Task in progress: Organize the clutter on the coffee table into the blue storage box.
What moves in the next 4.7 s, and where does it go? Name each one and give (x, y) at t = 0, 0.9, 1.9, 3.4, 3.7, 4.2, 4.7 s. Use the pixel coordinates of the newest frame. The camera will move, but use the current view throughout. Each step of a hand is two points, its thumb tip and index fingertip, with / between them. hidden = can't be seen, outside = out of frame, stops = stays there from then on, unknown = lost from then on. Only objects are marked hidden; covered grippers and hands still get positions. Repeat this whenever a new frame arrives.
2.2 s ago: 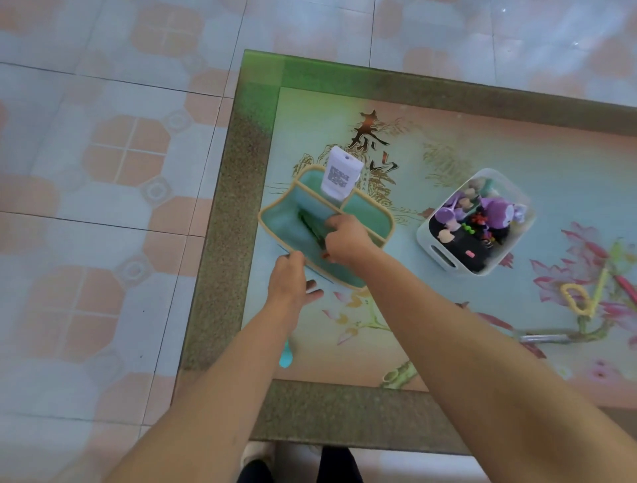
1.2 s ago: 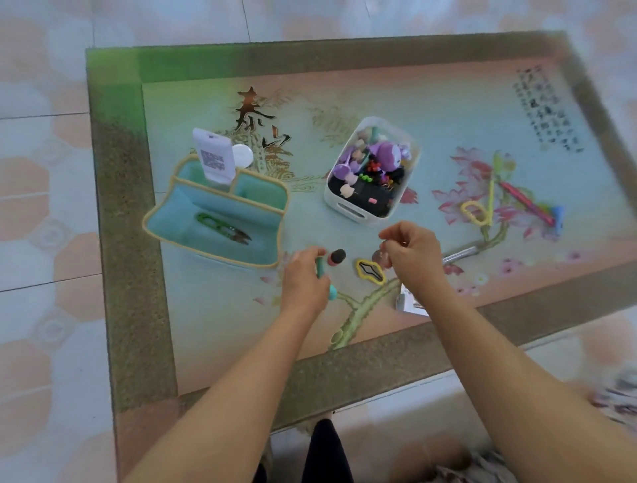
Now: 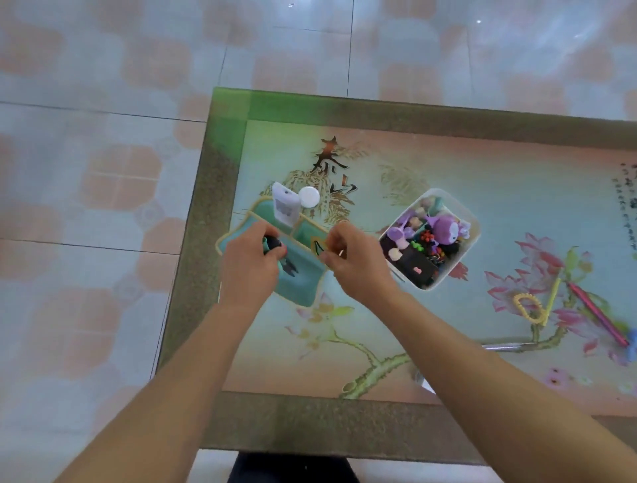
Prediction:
blue storage box: (284, 254) (284, 254) (284, 254) (284, 254) (284, 254) (284, 252) (344, 303)
pink nail polish bottle: (272, 243) hidden (310, 291) stops
black wavy hair clip: (318, 247) (288, 279) (295, 284) stops
left hand: (284, 248)/(278, 241) (265, 244)/(273, 235) (281, 185)/(288, 184) (237, 230)/(246, 221) (260, 236)/(268, 226) (295, 256)/(295, 245) (367, 300)/(364, 294)
right hand: (325, 254)/(331, 250) (306, 266)/(295, 262) (312, 210)/(302, 185) (261, 249)/(262, 253) (296, 252)/(284, 253) (344, 252)/(341, 257) (401, 335)/(396, 339)

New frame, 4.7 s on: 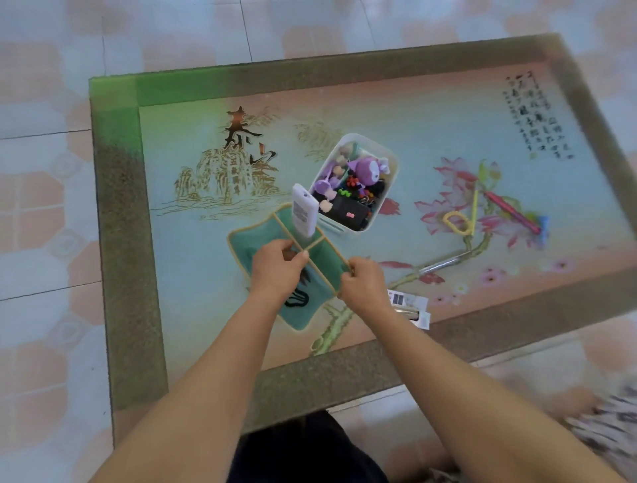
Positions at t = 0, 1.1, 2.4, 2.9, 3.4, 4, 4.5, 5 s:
blue storage box: (289, 265) (317, 279) stops
small white barcode package: (409, 309) (412, 312) (420, 259) (368, 282) (359, 292) stops
clear silver pen: (440, 263) (440, 263) (470, 253) (383, 273) (397, 264) (383, 267) stops
pink and red pencils: (512, 211) (512, 211) (512, 211) (512, 211) (512, 211) (512, 211) (512, 211) (499, 206)
left hand: (307, 254)/(304, 250) (415, 330)/(420, 316) (435, 285)/(426, 258) (356, 309)/(347, 273) (346, 298)/(351, 271) (383, 285)/(388, 272) (472, 243)/(474, 234) (453, 234)/(464, 224)
right hand: (350, 280)/(348, 285) (455, 304)/(446, 289) (442, 260)/(452, 266) (367, 290)/(392, 291) (405, 247)/(391, 258) (404, 251)/(399, 251) (510, 232)/(503, 233) (511, 209)/(514, 202)

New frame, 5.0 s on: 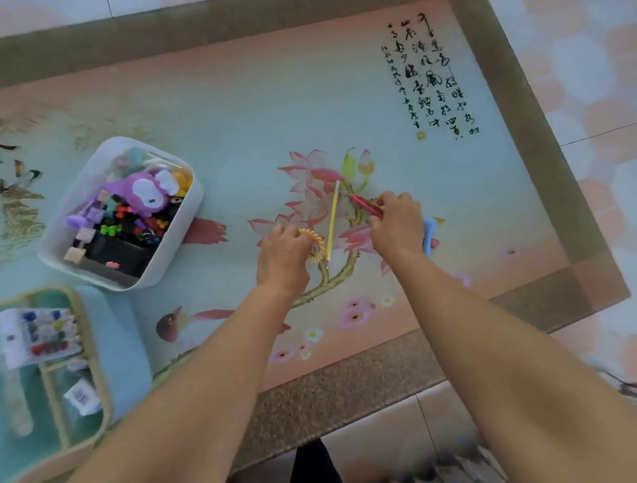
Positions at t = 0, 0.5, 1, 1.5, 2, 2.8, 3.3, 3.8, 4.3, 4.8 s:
yellow coil hair tie: (311, 240) (314, 225) (318, 210) (302, 211) (367, 236) (333, 264) hidden hidden hidden hidden
thin yellow pen: (332, 221) (336, 201) (338, 209) (336, 207) (398, 232) (360, 235) outside outside (15, 345) (69, 370)
pink and red pencils: (370, 207) (357, 206) (380, 192) (402, 224) (437, 264) (404, 290) (99, 368) (40, 379) (17, 395) (58, 366)
blue plastic spoon: (429, 235) (429, 235) (429, 235) (429, 235) (429, 235) (364, 284) outside outside stops
left hand: (294, 258)/(312, 242) (322, 209)/(331, 204) (342, 232)/(327, 226) (326, 224)/(319, 229) (389, 252)/(380, 258) (351, 277)/(348, 289) outside outside outside outside
right hand: (377, 214)/(384, 202) (372, 214)/(374, 202) (387, 198)/(389, 193) (376, 235)/(382, 232) (429, 296)/(446, 284) (363, 280)/(376, 290) (5, 388)/(27, 380) outside outside (31, 315)/outside

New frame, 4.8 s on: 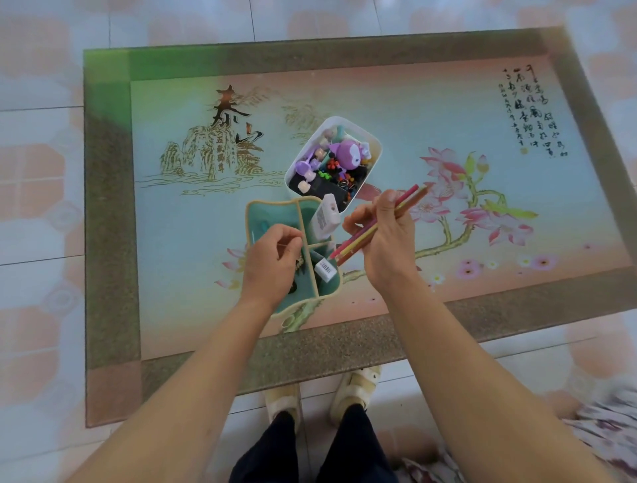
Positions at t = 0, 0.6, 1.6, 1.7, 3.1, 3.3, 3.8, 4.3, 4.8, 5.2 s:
blue storage box: (294, 251) (294, 251) (294, 251) (294, 251) (475, 262) (536, 265) (636, 263) outside outside outside
thin yellow pen: (370, 232) (351, 223) outside stops
pink and red pencils: (378, 224) (346, 228) outside stops
left hand: (300, 240)/(304, 238) (294, 248)/(300, 246) (282, 237)/(289, 232) (263, 239)/(266, 224) (464, 258)/(447, 246) (530, 254)/(516, 238) outside/(631, 244) outside outside outside
right hand: (387, 189)/(365, 209) (341, 205)/(334, 218) (354, 234)/(351, 232) (347, 247)/(348, 244) (539, 309)/(517, 291) (604, 307)/(593, 289) outside outside outside outside

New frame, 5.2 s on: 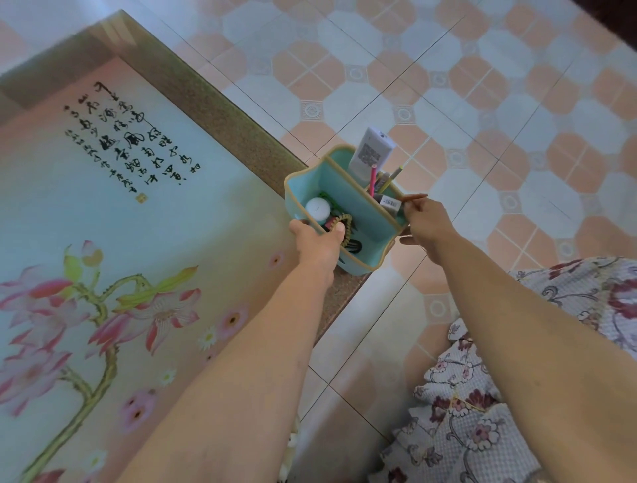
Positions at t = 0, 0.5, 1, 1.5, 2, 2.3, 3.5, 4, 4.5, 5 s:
blue storage box: (344, 209) (347, 209) (337, 222) stops
white tub of hair accessories: outside outside outside outside outside outside (196, 135) (250, 140) (255, 141) (255, 145)
left hand: (341, 224)/(314, 224) (339, 224)/(320, 226) (275, 223)/(273, 230) outside outside outside (187, 181)/(184, 161) (239, 170)/(240, 161) (244, 173)/(240, 159) (243, 174)/(244, 166)
right hand: (409, 202)/(398, 202) (407, 210)/(397, 209) (378, 233)/(380, 237) outside outside outside (256, 116)/(252, 119) (317, 137)/(324, 136) (330, 143)/(326, 144) (321, 142)/(317, 141)

